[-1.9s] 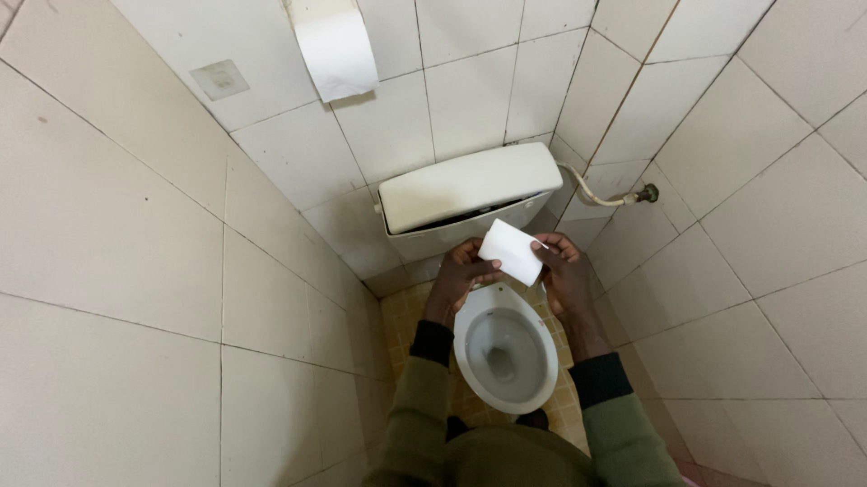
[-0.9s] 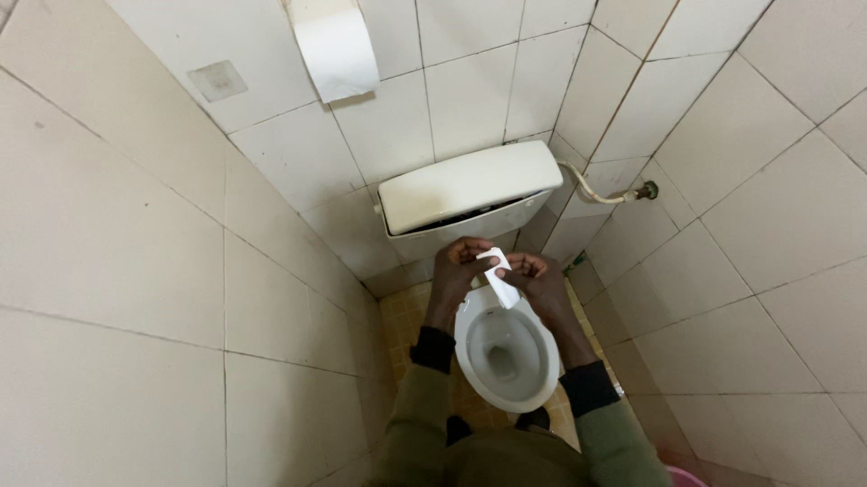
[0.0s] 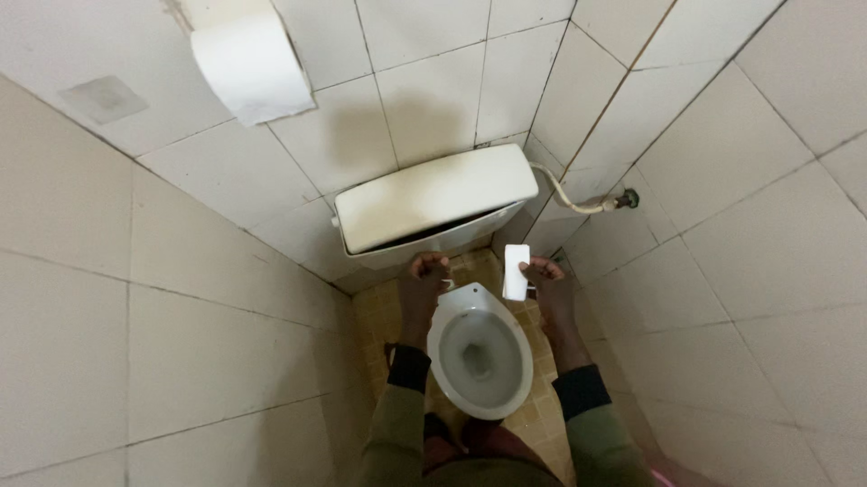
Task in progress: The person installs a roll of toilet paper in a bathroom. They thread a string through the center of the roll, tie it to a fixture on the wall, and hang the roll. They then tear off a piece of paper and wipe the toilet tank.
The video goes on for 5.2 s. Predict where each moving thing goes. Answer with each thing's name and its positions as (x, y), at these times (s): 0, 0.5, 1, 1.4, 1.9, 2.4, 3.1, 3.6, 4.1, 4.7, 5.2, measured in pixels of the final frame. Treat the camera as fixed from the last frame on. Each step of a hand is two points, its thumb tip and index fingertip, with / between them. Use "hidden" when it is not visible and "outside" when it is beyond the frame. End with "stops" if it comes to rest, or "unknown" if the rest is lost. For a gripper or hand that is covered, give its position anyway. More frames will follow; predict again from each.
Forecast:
piece of white toilet paper: (516, 272) (528, 215) (538, 177) (520, 175) (448, 187) (376, 215) (416, 186) (518, 163) (511, 149) (403, 186) (368, 212)
left hand: (444, 262)/(445, 262) (443, 234)/(443, 231) (443, 215)/(442, 214) (428, 216)/(427, 217) (386, 222)/(390, 224) (337, 238)/(340, 240) (345, 234)/(345, 230) (404, 202)/(408, 202) (378, 208)/(384, 208) (344, 223)/(348, 223) (334, 226)/(338, 224)
right hand: (521, 267)/(523, 265) (534, 210)/(541, 207) (540, 184)/(543, 174) (521, 184)/(521, 177) (450, 195)/(448, 189) (382, 224)/(377, 218) (426, 194)/(426, 187) (528, 158)/(531, 153) (512, 154)/(512, 152) (410, 193)/(405, 189) (377, 216)/(375, 212)

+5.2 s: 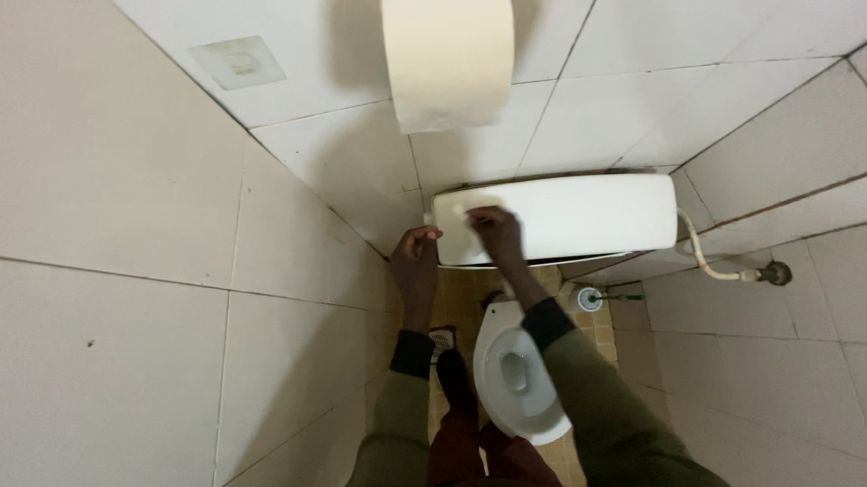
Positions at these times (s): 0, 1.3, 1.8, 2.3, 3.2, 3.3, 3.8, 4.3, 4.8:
piece of white toilet paper: (462, 214) (438, 205) (495, 205) (565, 193) (526, 211) (531, 212) (535, 210) (562, 208) (634, 200)
left hand: (431, 232)/(435, 229) (411, 235)/(415, 232) (435, 224)/(438, 220) (435, 230)/(438, 226) (441, 227)/(444, 223) (442, 225)/(444, 223) (464, 232)/(468, 229) (476, 230)/(480, 226) (539, 219)/(542, 216)
right hand: (471, 221)/(469, 215) (449, 208)/(443, 205) (508, 216)/(503, 211) (572, 201)/(568, 198) (539, 204)/(541, 197) (543, 205)/(543, 198) (553, 219)/(550, 205) (567, 211)/(573, 204) (639, 203)/(653, 202)

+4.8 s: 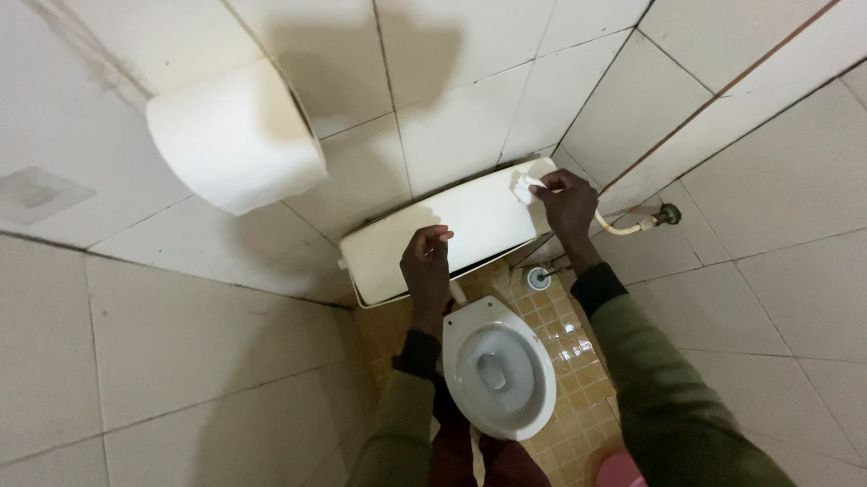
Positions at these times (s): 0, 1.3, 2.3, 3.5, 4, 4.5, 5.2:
piece of white toilet paper: (528, 188) (497, 205) (364, 243) (537, 216) (475, 255) (377, 291) (433, 265)
left hand: (442, 235)/(445, 231) (496, 216)/(487, 214) (377, 250)/(373, 253) (536, 217)/(535, 225) (465, 263)/(466, 265) (372, 302)/(375, 305) (437, 270)/(433, 271)
right hand: (533, 189)/(545, 185) (506, 233)/(504, 213) (508, 266)/(501, 260) (603, 298)/(596, 292) (550, 293)/(542, 287) (521, 299)/(513, 292) (559, 301)/(552, 294)

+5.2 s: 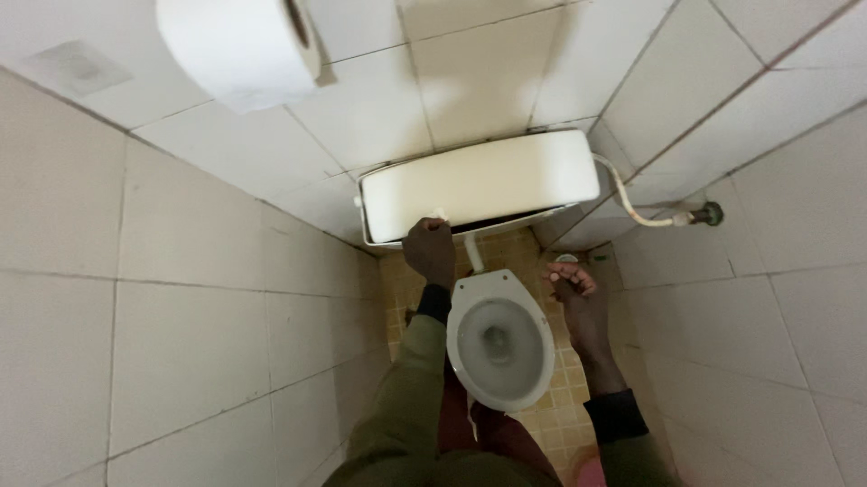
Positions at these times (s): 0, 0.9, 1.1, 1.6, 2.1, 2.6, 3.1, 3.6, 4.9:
piece of white toilet paper: (440, 216) (494, 196) (445, 211) (445, 260) (482, 297) (505, 351) (521, 371) (533, 338) (501, 343)
left hand: (443, 222)/(440, 223) (496, 203)/(495, 206) (446, 220)/(444, 223) (441, 285)/(435, 285) (478, 360)/(473, 352) (500, 465)/(494, 451) (531, 477)/(528, 473) (527, 426)/(523, 421) (511, 414)/(499, 400)
right hand: (555, 275)/(552, 268) (595, 290)/(590, 283) (575, 287)/(570, 280) (518, 320)/(515, 314) (501, 388)/(500, 383) outside/(524, 486) outside/(545, 480) (572, 401)/(569, 398) (526, 360)/(523, 360)

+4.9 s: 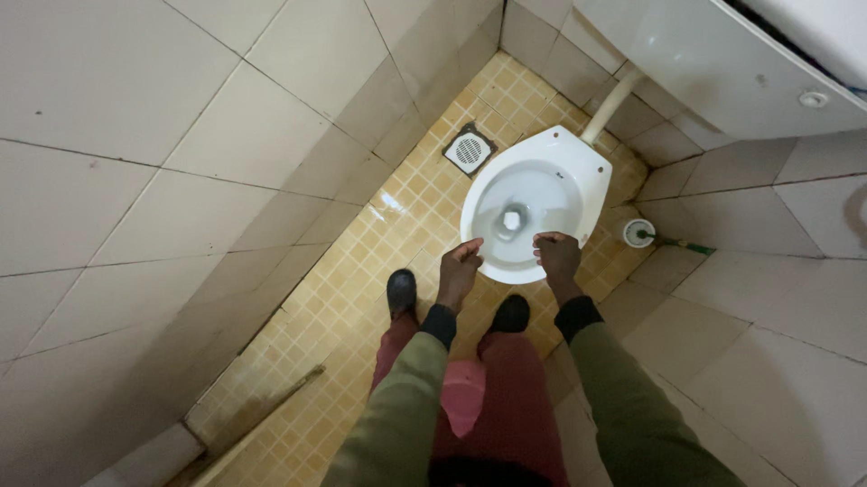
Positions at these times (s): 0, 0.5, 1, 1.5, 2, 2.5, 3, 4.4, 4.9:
left hand: (481, 258)/(482, 240) (460, 249)/(464, 233) (427, 226)/(436, 218) (437, 271)/(445, 275) (442, 402)/(438, 393) outside outside outside outside
right hand: (538, 239)/(536, 238) (540, 257)/(537, 251) (525, 271)/(526, 261) (518, 360)/(521, 353) outside outside outside outside outside

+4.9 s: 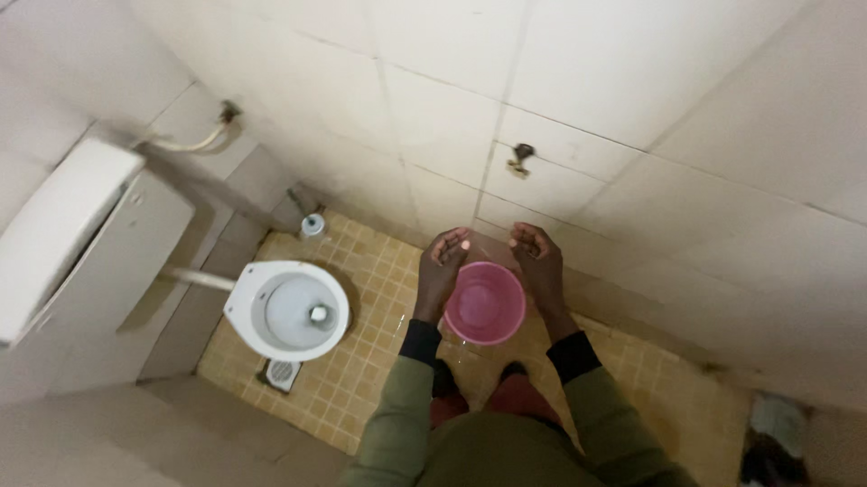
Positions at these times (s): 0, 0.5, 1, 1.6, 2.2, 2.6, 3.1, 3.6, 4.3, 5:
left hand: (467, 242)/(463, 228) (567, 286)/(566, 269) (660, 333)/(665, 319) (689, 413)/(701, 407) outside outside outside outside outside outside
right hand: (513, 240)/(518, 225) (607, 301)/(612, 291) (717, 379)/(729, 367) outside outside outside outside outside outside outside

